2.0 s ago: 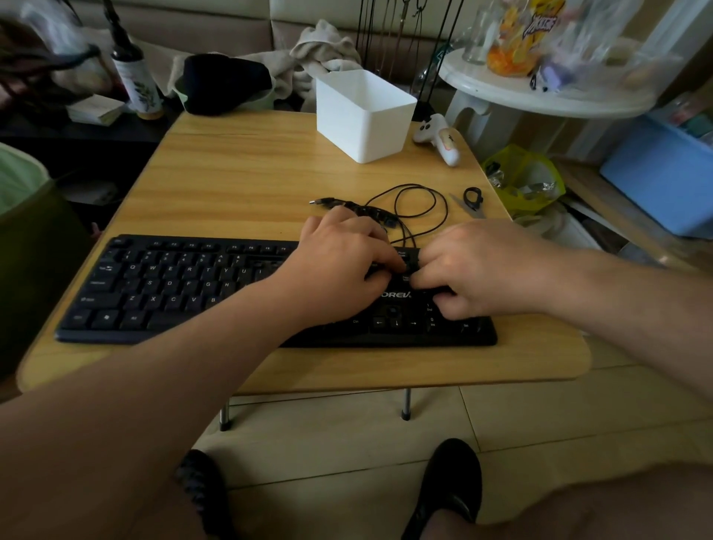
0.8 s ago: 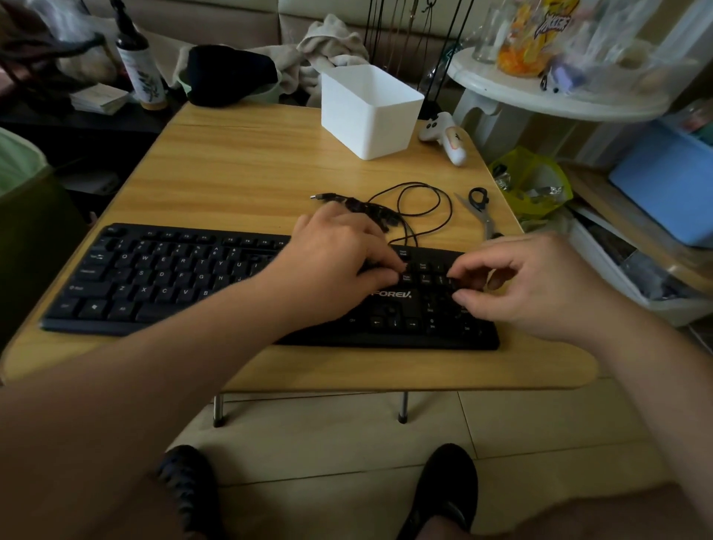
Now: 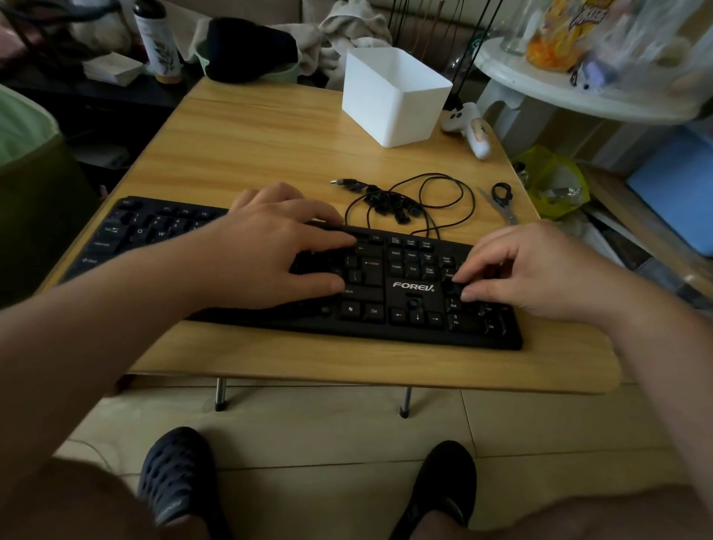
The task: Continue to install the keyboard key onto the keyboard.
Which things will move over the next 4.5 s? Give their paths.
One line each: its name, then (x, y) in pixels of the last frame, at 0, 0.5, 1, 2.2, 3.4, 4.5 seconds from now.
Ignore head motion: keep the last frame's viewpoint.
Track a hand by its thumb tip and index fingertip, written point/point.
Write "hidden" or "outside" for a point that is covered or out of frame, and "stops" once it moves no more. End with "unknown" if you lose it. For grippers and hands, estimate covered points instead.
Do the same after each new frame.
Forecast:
left hand: (343, 280)/(357, 237) (335, 278)/(347, 234) (335, 278)/(347, 233) (336, 279)/(347, 233) (339, 277)/(349, 235) (419, 289)/(433, 269)
right hand: (459, 299)/(451, 283) (452, 292)/(447, 285) (444, 290)/(440, 282) (451, 291)/(447, 282) (445, 288)/(456, 282) (446, 289)/(477, 271)

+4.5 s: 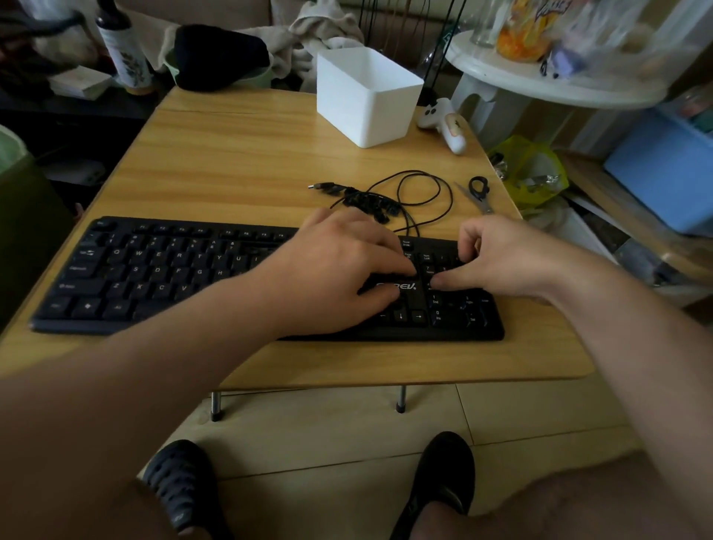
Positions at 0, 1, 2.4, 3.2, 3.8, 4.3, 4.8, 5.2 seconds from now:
black keycap: hidden hidden (410, 176) (432, 201) (466, 262) (406, 216) (324, 227) (260, 237)
left hand: (398, 289)/(411, 267) (343, 205)/(357, 197) (411, 193)/(404, 169) (421, 210)/(421, 201) (397, 247)/(413, 243) (410, 206)/(402, 221) (232, 215)/(242, 213) (192, 220)/(195, 216)
right hand: (426, 286)/(455, 266) (426, 270)/(448, 254) (416, 169)/(407, 180) (433, 213)/(425, 189) (462, 273)/(455, 254) (404, 230)/(402, 211) (321, 237)/(325, 227) (258, 249)/(262, 239)

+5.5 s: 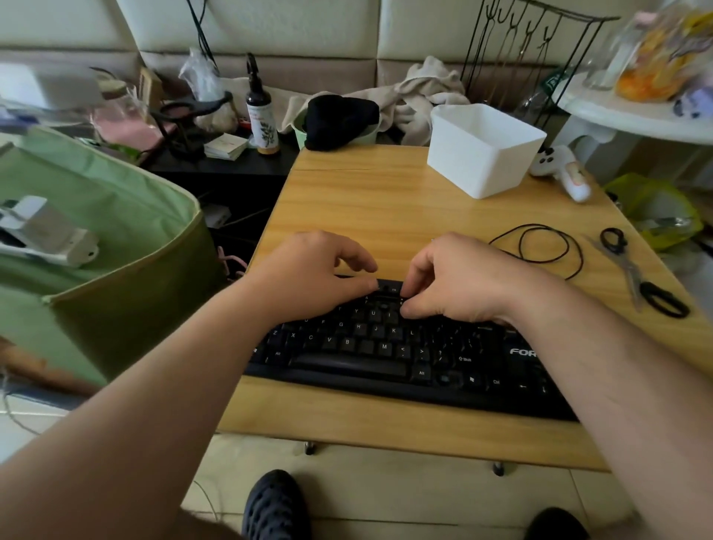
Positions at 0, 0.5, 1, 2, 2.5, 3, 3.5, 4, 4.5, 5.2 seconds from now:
black keycap: (403, 302) (386, 299) (385, 300) hidden hidden hidden hidden hidden hidden hidden
black keycap: hidden hidden hidden (488, 257) (475, 251) (515, 243) (505, 248) (590, 260) (631, 327) (609, 339)
left hand: (378, 278)/(376, 265) (368, 276)/(376, 271) (384, 294)/(385, 277) (422, 268)/(423, 250) (466, 249)/(475, 235) (519, 265)/(512, 236) (500, 258)/(523, 228) (574, 257)/(568, 241) (575, 295)/(598, 292) (600, 343)/(624, 341)
right hand: (398, 313)/(405, 303) (381, 310)/(387, 298) (387, 304)/(385, 301) (491, 257)/(486, 251) (481, 253)/(480, 256) (521, 240)/(501, 246) (513, 260)/(498, 236) (588, 270)/(583, 242) (630, 335)/(620, 318) (607, 341)/(606, 343)

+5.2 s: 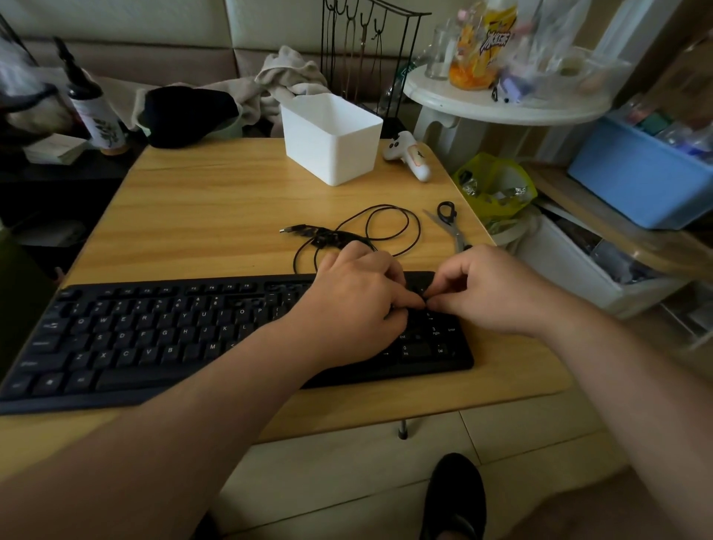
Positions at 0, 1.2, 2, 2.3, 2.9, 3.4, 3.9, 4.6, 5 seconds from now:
black keycap: hidden hidden (346, 249) (355, 228) (362, 231) (391, 277) (369, 333) stops
left hand: (410, 304)/(432, 299) (401, 289)/(417, 285) (334, 252)/(343, 231) (347, 221)/(342, 202) (350, 239)/(364, 224) (386, 270)/(388, 254) (340, 300)/(352, 283) (367, 330)/(360, 326) (368, 329)/(361, 323)
right hand: (425, 301)/(423, 303) (422, 292)/(435, 290) (381, 261)/(397, 262) (363, 244)/(353, 204) (350, 247)/(351, 214) (392, 286)/(387, 270) (363, 339)/(364, 326) (361, 344)/(367, 339) (370, 333)/(368, 336)

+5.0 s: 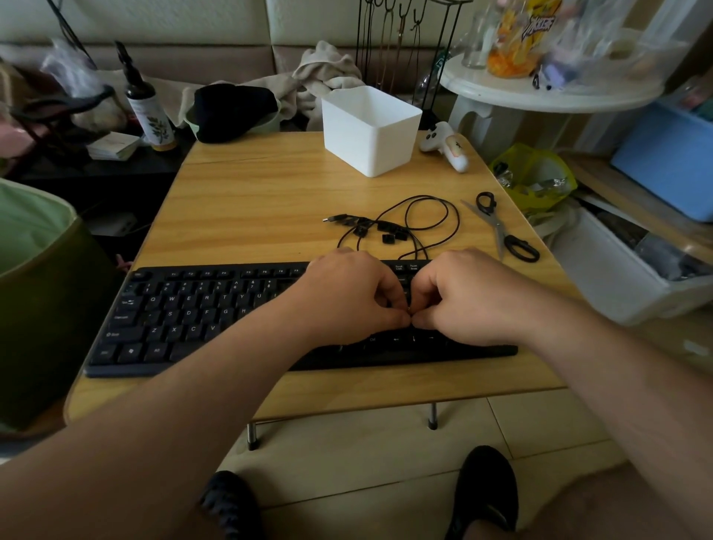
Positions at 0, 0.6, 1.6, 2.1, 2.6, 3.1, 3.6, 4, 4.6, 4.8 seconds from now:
black keycap: (360, 230) hidden hidden (407, 218) (389, 226) (335, 209) (290, 207) (286, 232) (285, 278) (284, 277)
left hand: (413, 313)/(406, 307) (390, 268)/(384, 271) (389, 215)/(389, 229) (401, 202)/(405, 238) (375, 222)/(390, 236) (325, 225)/(343, 218) (277, 204)/(287, 216) (279, 223)/(283, 238) (278, 263)/(270, 262) (286, 269)/(271, 270)
right hand: (415, 318)/(414, 320) (403, 304)/(417, 305) (399, 275)/(415, 276) (409, 229)/(410, 204) (389, 237)/(389, 213) (335, 225)/(326, 189) (284, 215)/(281, 203) (278, 244)/(278, 238) (283, 287)/(288, 279) (284, 289)/(288, 279)

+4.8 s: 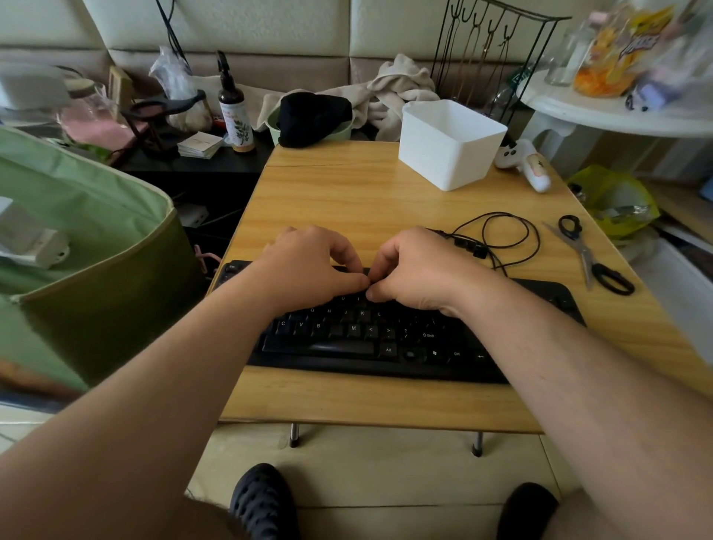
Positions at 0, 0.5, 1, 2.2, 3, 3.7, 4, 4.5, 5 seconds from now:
black keycap: (480, 253) (480, 253) (460, 240) (460, 232) (438, 235) (403, 273) (397, 273) (398, 274) (411, 253)
left hand: (372, 277)/(358, 277) (369, 276)/(354, 279) (380, 279)/(364, 273) (452, 237)/(449, 214) (423, 238)/(426, 213) (393, 258)/(398, 265) (395, 263)/(400, 266) (397, 268)/(401, 267) (388, 253)/(396, 256)
right hand: (366, 297)/(371, 287) (375, 286)/(371, 290) (466, 238)/(460, 234) (456, 242)/(461, 221) (447, 240)/(441, 231) (405, 276)/(407, 274) (399, 280)/(402, 275) (399, 282)/(404, 276) (413, 256)/(416, 255)

